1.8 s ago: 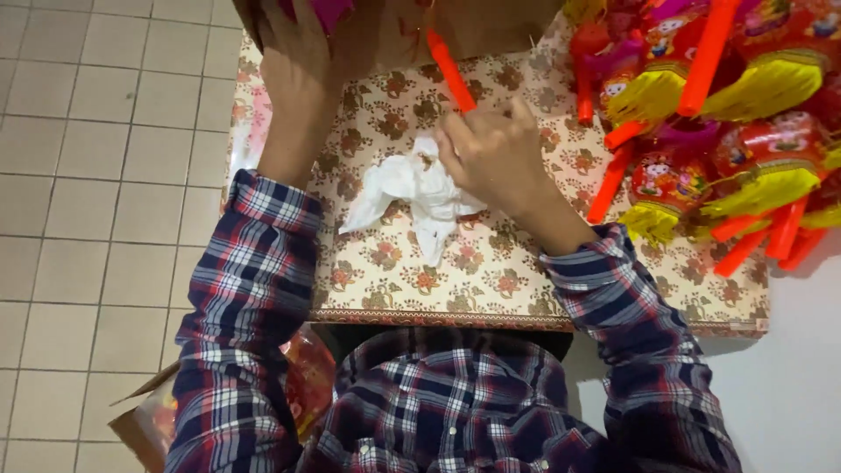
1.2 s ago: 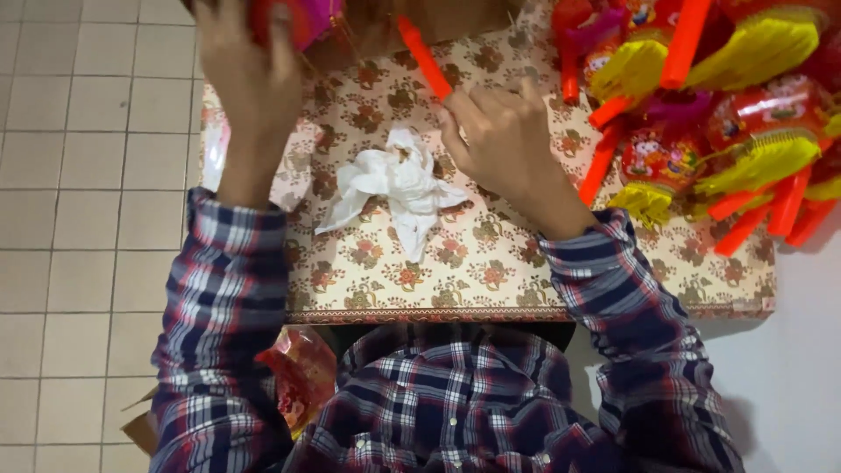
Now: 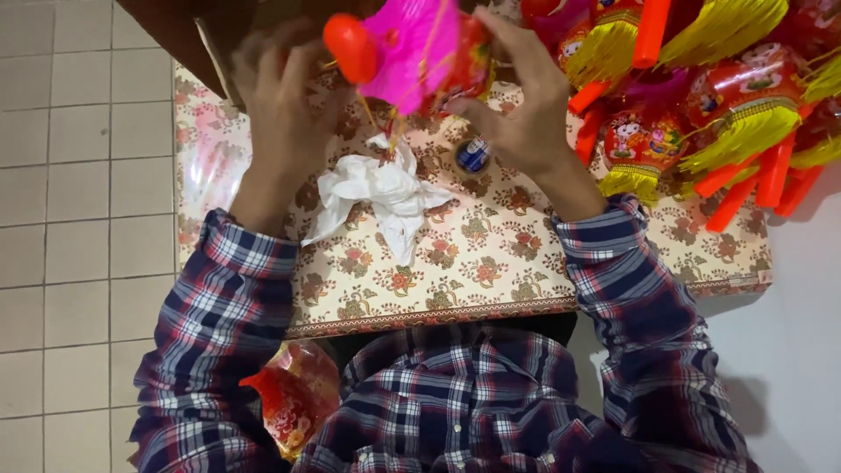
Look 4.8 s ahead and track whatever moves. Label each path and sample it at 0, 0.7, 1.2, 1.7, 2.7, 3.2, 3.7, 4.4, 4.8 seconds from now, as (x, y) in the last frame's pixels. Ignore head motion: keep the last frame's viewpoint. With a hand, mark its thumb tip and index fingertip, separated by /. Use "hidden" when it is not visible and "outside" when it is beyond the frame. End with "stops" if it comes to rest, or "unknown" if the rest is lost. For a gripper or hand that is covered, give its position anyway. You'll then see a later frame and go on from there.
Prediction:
red toy lantern with pink roof: (431, 55) (471, 46) (487, 35) stops
orange-red lantern handle tube: hidden (320, 94) (390, 147) (408, 156) (398, 153) (393, 151) (395, 155) (359, 127) (373, 141)
small orange-red handle cap: hidden (345, 77) (419, 136) (428, 140) (431, 136) (428, 140) (426, 143) (425, 139) (407, 135)
left hand: (352, 80)/(328, 47) (341, 103)/(326, 109) (410, 158)/(389, 143) (408, 162)/(401, 151) (406, 164)/(392, 146) (411, 164)/(401, 143) (412, 166)/(399, 151) (367, 127)/(375, 125) (385, 146)/(391, 139)
right hand: (451, 102)/(483, 17) (479, 72)/(504, 4) (422, 151)/(421, 106) (417, 165)/(426, 141) (424, 157)/(432, 135) (421, 160)/(431, 136) (422, 154)/(434, 151) (422, 163)/(425, 128) (471, 111)/(475, 114)

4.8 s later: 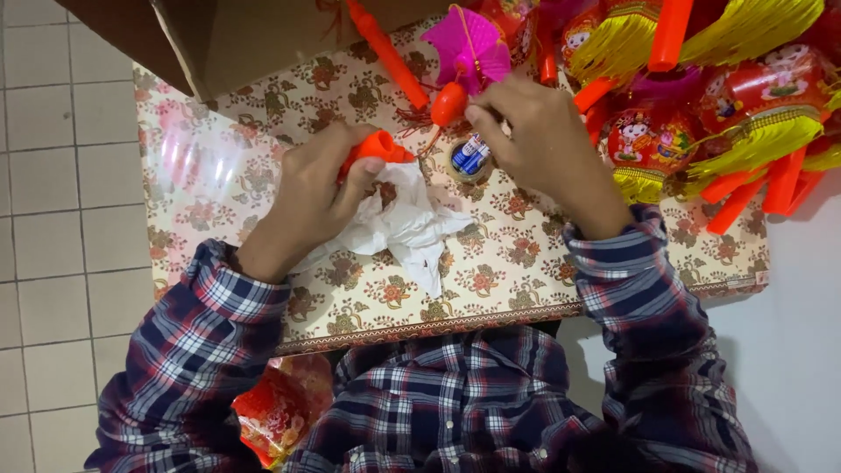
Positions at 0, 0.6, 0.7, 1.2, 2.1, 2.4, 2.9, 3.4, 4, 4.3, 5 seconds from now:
orange-red lantern handle tube: (361, 152) (381, 163) (381, 161) (390, 171) (394, 177) (352, 138) (371, 155) (382, 160) (388, 168) (379, 163) (386, 152)
small orange-red handle cap: (402, 156) (402, 156) (402, 156) (402, 156) (402, 156) (396, 151) (413, 149) (418, 155) (415, 161) (418, 155) (425, 144)
blue and white battery: (468, 152) (461, 139) (454, 138) (435, 171) (429, 177) hidden hidden hidden hidden hidden hidden
blue and white battery: (476, 159) (479, 142) (471, 147) (454, 172) hidden hidden hidden hidden hidden hidden hidden
left hand: (375, 160)/(381, 147) (408, 175)/(404, 148) (406, 173)/(405, 148) (415, 181)/(412, 158) (416, 183)/(415, 160) (367, 145)/(377, 118) (389, 166)/(387, 148) (399, 172)/(395, 149) (397, 163)/(395, 191) (401, 182)/(384, 160) (384, 152)/(376, 146)
right hand: (469, 115)/(473, 117) (465, 144)/(476, 126) (456, 147)/(470, 122) (427, 186)/(431, 163) (417, 196)/(434, 180) (400, 165)/(411, 146) (417, 160)/(417, 140) (416, 163)/(419, 143) (410, 170)/(409, 156) (417, 162)/(419, 143) (429, 151)/(427, 133)

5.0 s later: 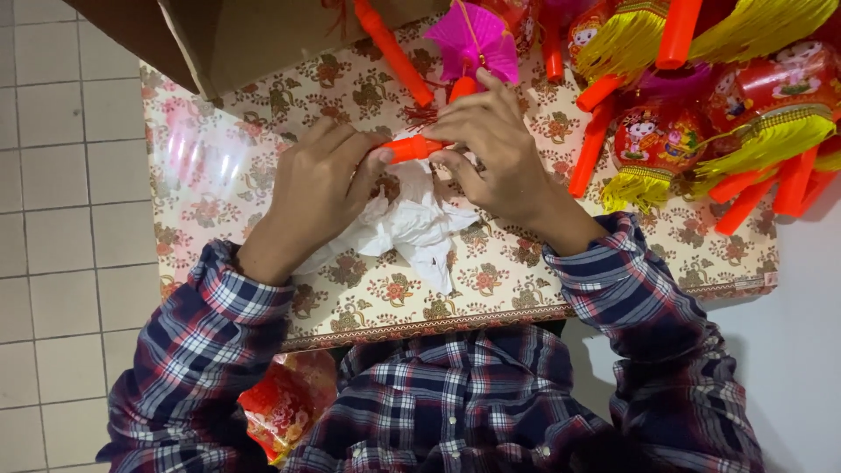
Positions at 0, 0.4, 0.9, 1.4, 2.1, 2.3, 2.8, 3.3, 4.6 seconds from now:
red toy lantern with pink roof: (493, 29) (493, 29) (493, 29) (493, 29) (493, 29) (493, 29) (463, 42) (435, 77) (447, 99)
orange-red lantern handle tube: (389, 152) (383, 153) (382, 152) (385, 148) (398, 157) (390, 148) (318, 103) (353, 118) (334, 125)
small orange-red handle cap: (428, 145) (433, 141) (434, 144) (435, 143) (441, 149) (436, 137) (330, 55) (360, 77) (341, 89)
left hand: (388, 152)/(380, 145) (392, 163)/(379, 119) (402, 169)/(376, 138) (388, 145)/(378, 136) (393, 145)/(378, 157) (373, 137)/(367, 154) (333, 125)/(326, 83) (354, 143)/(362, 85) (324, 135)/(360, 132)
right hand: (432, 151)/(431, 133) (440, 147)/(438, 131) (441, 147)/(439, 133) (437, 149)/(440, 133) (446, 147)/(437, 142) (453, 132)/(445, 123) (475, 106)/(493, 12) (428, 123)/(453, 35) (483, 111)/(474, 119)

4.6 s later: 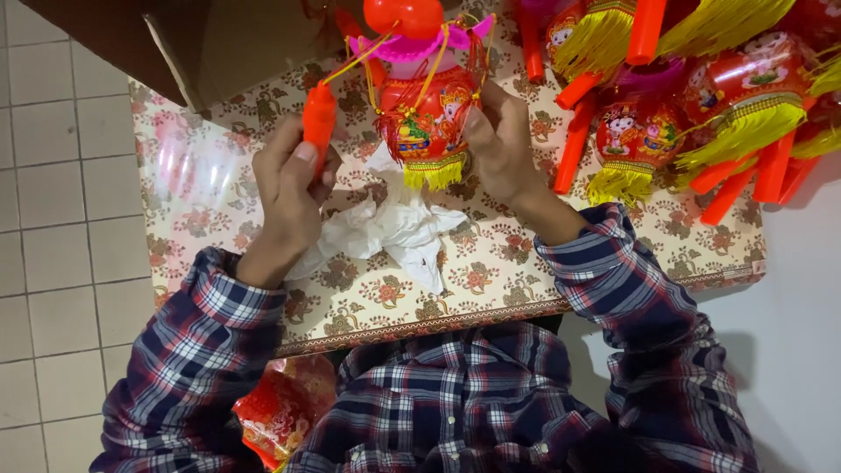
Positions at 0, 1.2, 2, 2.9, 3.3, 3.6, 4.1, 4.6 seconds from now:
red toy lantern with pink roof: (428, 102) (430, 90) (482, 24) (476, 37) stops
orange-red lantern handle tube: (317, 131) (326, 122) (369, 153) (374, 170) (384, 162) (378, 170) (392, 159) (380, 163)
small orange-red handle cap: (322, 96) (335, 92) (409, 140) (410, 164) (412, 161) stops
left hand: (307, 140)/(343, 137) (319, 133)/(345, 140) (377, 156)/(366, 143) (397, 170)/(369, 154) (393, 173)/(382, 145) (405, 196)/(374, 159) (395, 167)/(386, 150) (397, 173)/(377, 152)
right hand: (461, 112)/(455, 121) (463, 116)/(454, 66) (444, 127)/(427, 87) (387, 193)/(405, 146) (400, 160)/(407, 145) (395, 171)/(407, 142) (403, 163)/(413, 149) (391, 176)/(407, 138)

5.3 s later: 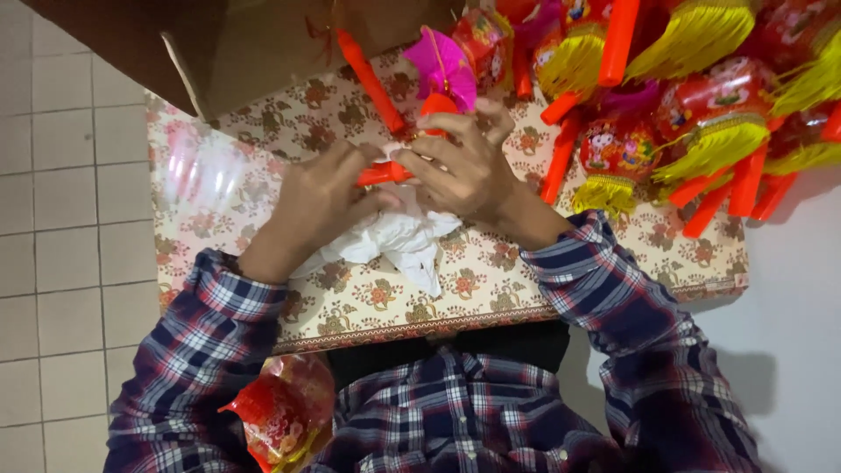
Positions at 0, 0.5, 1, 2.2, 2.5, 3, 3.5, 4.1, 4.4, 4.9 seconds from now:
orange-red lantern handle tube: (372, 173) (383, 177) (369, 173) (372, 168) (362, 149) (353, 145) (337, 153) (341, 133) (321, 135) (341, 138)
small orange-red handle cap: (401, 171) (403, 172) (398, 168) (393, 153) stops
blue and white battery: hidden hidden hidden hidden hidden hidden hidden (424, 119) (457, 157) (436, 168)
blue and white battery: hidden hidden hidden (410, 166) (431, 122) (443, 172) (446, 172) stops
left hand: (393, 191)/(379, 156) (382, 176)/(390, 173) (387, 185)/(379, 160) (385, 175)/(385, 156) (368, 159)/(375, 144) (371, 153)/(368, 131) (367, 153)/(375, 151) (346, 131)/(334, 121) (341, 137)/(317, 117) (360, 148)/(345, 123)
right hand: (400, 183)/(397, 156) (402, 166)/(403, 161) (410, 167)/(403, 160) (405, 178)/(396, 155) (449, 113)/(440, 109) (447, 184)/(441, 174) (411, 180)/(388, 152) (440, 126)/(430, 108) (472, 168)/(464, 160) (457, 197)/(453, 171)

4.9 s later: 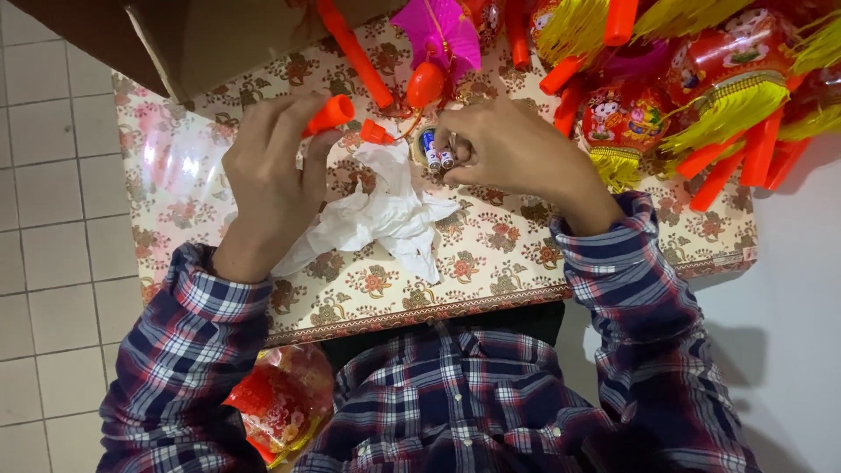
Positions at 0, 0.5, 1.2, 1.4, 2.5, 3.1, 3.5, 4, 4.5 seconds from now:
red toy lantern with pink roof: (456, 24) (456, 24) (456, 24) (456, 24) (456, 24) (456, 24) (456, 24) (456, 24) (413, 46)
orange-red lantern handle tube: (322, 117) (334, 127) (354, 136) (361, 143) (350, 138) (348, 136) (353, 136) (347, 135) (284, 97)
small orange-red handle cap: (376, 133) (375, 134) (387, 132) (390, 140) (400, 125) (400, 125) (398, 125) (389, 135) (282, 69)
left hand: (343, 127)/(326, 100) (349, 132)/(347, 109) (335, 134)/(354, 118) (343, 140)/(360, 124) (365, 143)/(332, 128) (360, 145)/(338, 126) (361, 147)/(348, 128) (336, 130)/(334, 134) (332, 131)/(300, 99)
right hand: (450, 179)/(446, 151) (375, 155)/(381, 117) (402, 143)/(392, 117) (399, 152)/(388, 123) (407, 128)/(408, 112) (407, 133)/(407, 111) (401, 125)/(397, 110) (398, 138)/(401, 126) (426, 91)/(441, 6)

